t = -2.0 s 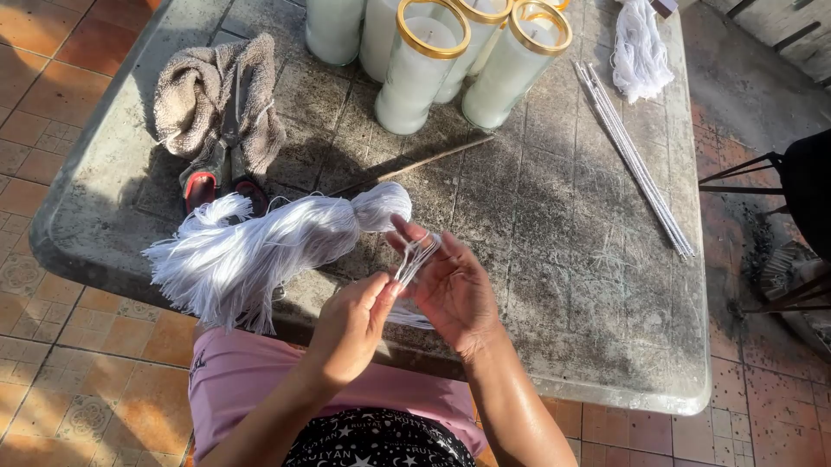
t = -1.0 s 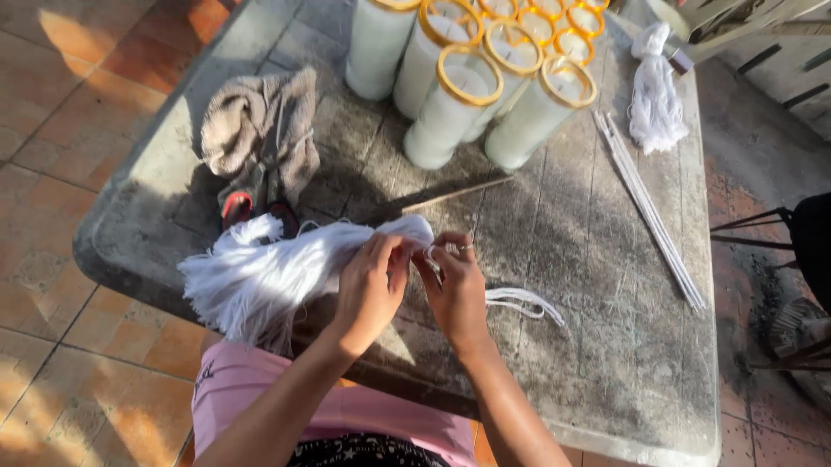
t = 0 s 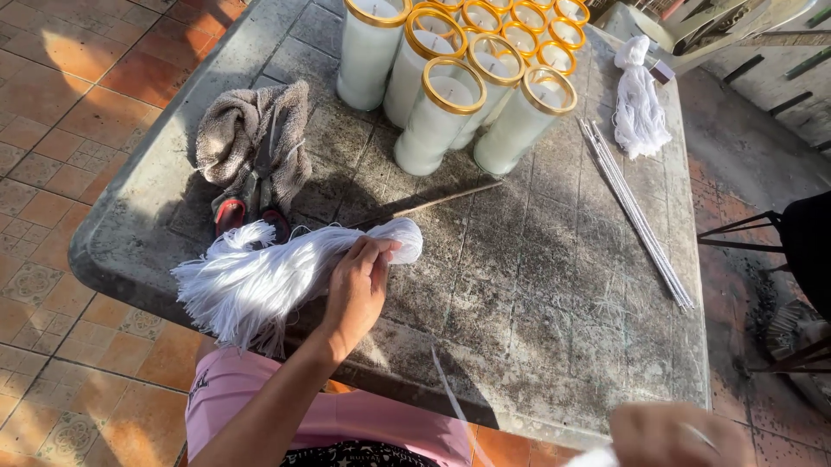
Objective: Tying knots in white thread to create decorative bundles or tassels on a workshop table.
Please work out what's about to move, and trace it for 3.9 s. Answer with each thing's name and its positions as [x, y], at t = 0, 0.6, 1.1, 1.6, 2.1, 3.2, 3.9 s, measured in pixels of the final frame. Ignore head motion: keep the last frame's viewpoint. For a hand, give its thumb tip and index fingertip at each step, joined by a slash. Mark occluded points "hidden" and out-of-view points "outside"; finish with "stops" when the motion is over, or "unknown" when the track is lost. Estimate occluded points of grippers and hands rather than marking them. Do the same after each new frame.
small bunch of knotted white threads: [595, 457] [475, 339] [496, 331] [460, 354] [476, 333] [426, 294] [471, 342]
white thread strand: [449, 389] [428, 368] [443, 293] [432, 322] [469, 307] [496, 302] [431, 298]
left hand: [383, 256]/[394, 249] [450, 322]/[459, 330] [379, 299]/[378, 310] [350, 306]/[353, 301] [352, 313]/[354, 306] [401, 288]/[400, 264] [385, 296]/[387, 296]
right hand: outside [469, 290]/[475, 291] [519, 266]/[526, 270] [435, 316]/[446, 307] [370, 326]/[382, 314] [398, 294]/[401, 289] [462, 285]/[476, 270]

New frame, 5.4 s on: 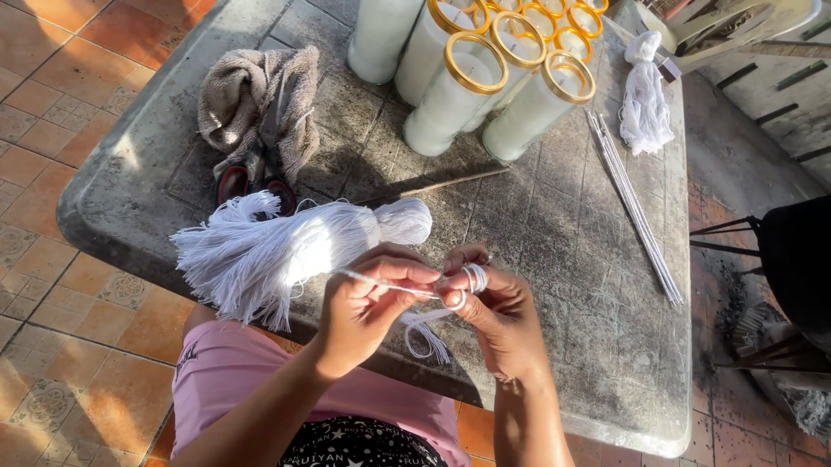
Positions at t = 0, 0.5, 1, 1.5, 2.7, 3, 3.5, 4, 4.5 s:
small bunch of knotted white threads: [435, 318] [443, 304] [418, 308] [415, 317] [419, 316] [417, 312] [416, 310] [424, 291] [419, 297]
white thread strand: [405, 288] [403, 263] [418, 270] [424, 276] [414, 275] [416, 273] [415, 268] [420, 281] hidden
left hand: [422, 289]/[429, 277] [423, 321]/[420, 326] [408, 264]/[410, 263] [422, 274]/[421, 269] [407, 265]/[406, 270] [404, 263]/[402, 266] [401, 259]/[399, 262] [422, 270]/[421, 269] [437, 260]/[430, 249]
right hand: [452, 296]/[449, 287] [433, 261]/[438, 266] [412, 277]/[421, 274] [431, 269]/[429, 284] [427, 269]/[425, 286] [430, 273]/[422, 278] [421, 277]/[419, 281] [466, 256]/[441, 238] [418, 265]/[422, 267]

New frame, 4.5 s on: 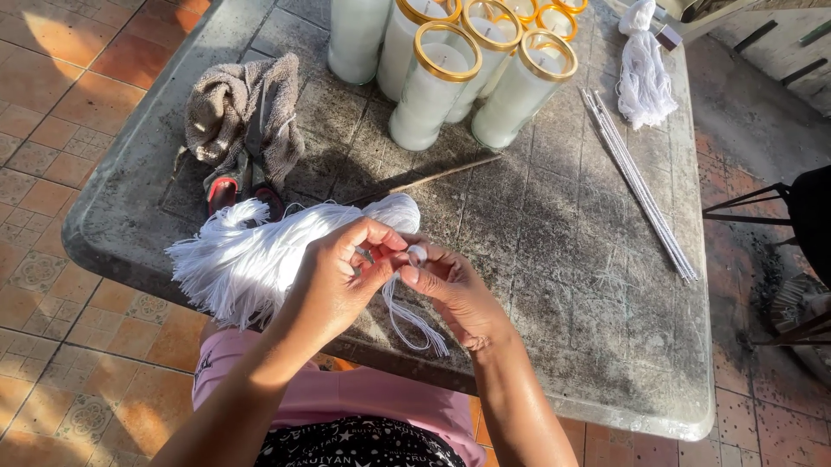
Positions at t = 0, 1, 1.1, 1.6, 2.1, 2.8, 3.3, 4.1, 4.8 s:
small bunch of knotted white threads: [393, 292] [409, 260] [417, 255] [485, 274] [474, 270] [435, 243] [476, 355] [423, 278] [437, 266]
white thread strand: hidden hidden hidden hidden hidden [397, 238] [454, 361] [370, 285] [405, 274]
left hand: [409, 254]/[402, 243] [422, 267]/[407, 259] [420, 272]/[409, 274] [360, 315]/[340, 336] [366, 227]/[373, 221] [374, 227]/[385, 219] [393, 258]/[427, 226] [333, 298]/[330, 293] [421, 267]/[421, 257]
right hand: [389, 260]/[396, 262] [454, 229]/[391, 227] [457, 231]/[398, 227] [581, 207]/[573, 217] [404, 226]/[413, 221] [417, 254]/[417, 254] [496, 338]/[485, 326] [396, 275]/[394, 274] [458, 254]/[433, 262]

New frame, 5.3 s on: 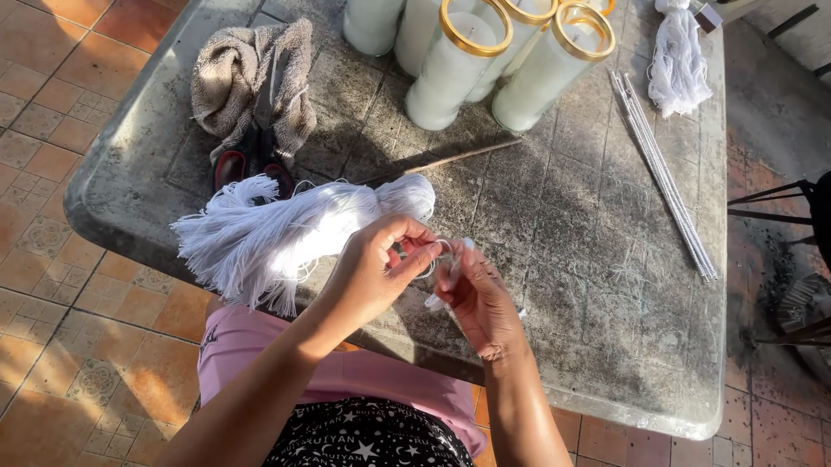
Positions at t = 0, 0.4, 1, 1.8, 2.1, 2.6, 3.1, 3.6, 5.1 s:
small bunch of knotted white threads: [452, 275] [480, 281] [543, 293] [488, 276] [487, 275] [487, 274] [489, 274] [489, 275] [471, 303]
white thread strand: [435, 257] [471, 253] [470, 275] [502, 263] [503, 263] [503, 262] [505, 263] [505, 262] [448, 273]
left hand: [434, 248]/[433, 244] [472, 264]/[472, 244] [360, 282]/[370, 269] [376, 253]/[377, 260] [395, 261]/[389, 258] [379, 250]/[372, 252] [381, 254]/[376, 252] [397, 273]/[388, 271] [454, 275]/[466, 259]
right hand: [467, 254]/[446, 252] [460, 266]/[467, 260] [588, 261]/[614, 255] [403, 267]/[414, 266] [403, 267]/[411, 270] [408, 269]/[416, 269] [403, 268]/[412, 268] [405, 283]/[412, 267] [442, 253]/[443, 257]

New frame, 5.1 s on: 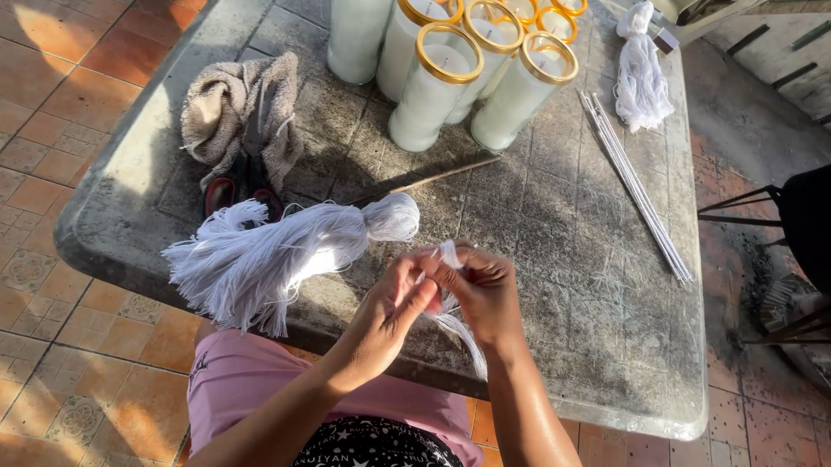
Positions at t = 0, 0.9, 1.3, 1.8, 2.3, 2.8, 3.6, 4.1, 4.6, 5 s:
small bunch of knotted white threads: [452, 311] [478, 334] [467, 328] [438, 320] [449, 326] [437, 327] [435, 332] [436, 329] [439, 330] [435, 305]
white thread strand: [428, 283] [419, 297] [410, 265] [398, 292] [397, 274] [430, 267] [419, 273] [412, 272] [404, 272] [417, 274]
left hand: [433, 285]/[446, 270] [398, 267]/[404, 266] [391, 288]/[399, 286] [415, 292]/[424, 287] [435, 328]/[432, 328] [417, 267]/[417, 264] [408, 270]/[408, 270] [402, 262]/[394, 255] [388, 254]/[383, 249] [415, 278]/[415, 268]
right hand: [423, 265]/[424, 268] [429, 280]/[446, 273] [411, 263]/[406, 260] [445, 289]/[451, 280] [441, 269]/[440, 268] [429, 278]/[430, 278] [426, 267]/[425, 279] [423, 273]/[420, 279] [427, 272]/[426, 284] [445, 251]/[432, 219]

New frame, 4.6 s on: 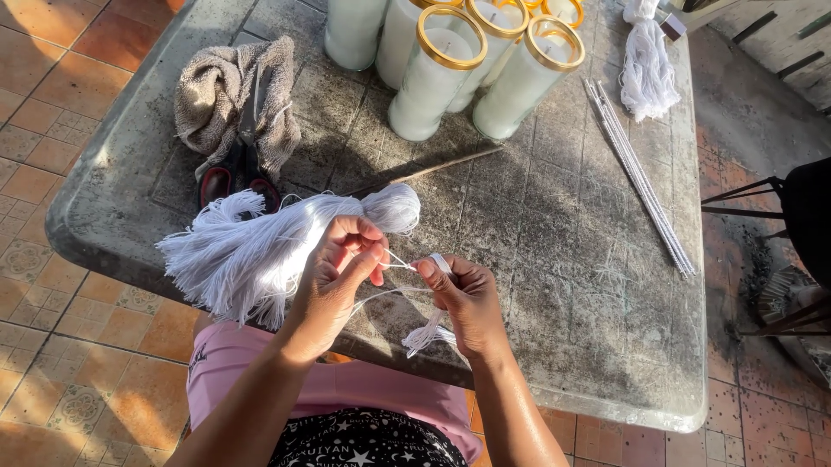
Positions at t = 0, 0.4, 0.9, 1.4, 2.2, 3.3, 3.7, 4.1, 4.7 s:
small bunch of knotted white threads: [434, 324] [428, 299] [407, 311] [434, 254] [487, 247] [500, 286] [477, 308] [474, 283] [473, 282]
white thread strand: hidden hidden hidden hidden hidden [468, 257] [418, 270] [466, 256] [464, 258]
left hand: [381, 246]/[375, 240] [408, 271]/[408, 261] [410, 257]/[403, 245] [423, 288]/[432, 304] [379, 224]/[386, 217] [416, 278]/[437, 254] [337, 276]/[341, 265] [348, 279]/[346, 259] [348, 293]/[334, 292]
right hand: [422, 264]/[421, 277] [438, 243]/[426, 209] [384, 278]/[388, 274] [498, 214]/[417, 204] [399, 232]/[409, 224] [516, 247]/[525, 249] [472, 269]/[480, 254] [367, 290]/[373, 284] [370, 279]/[382, 277]

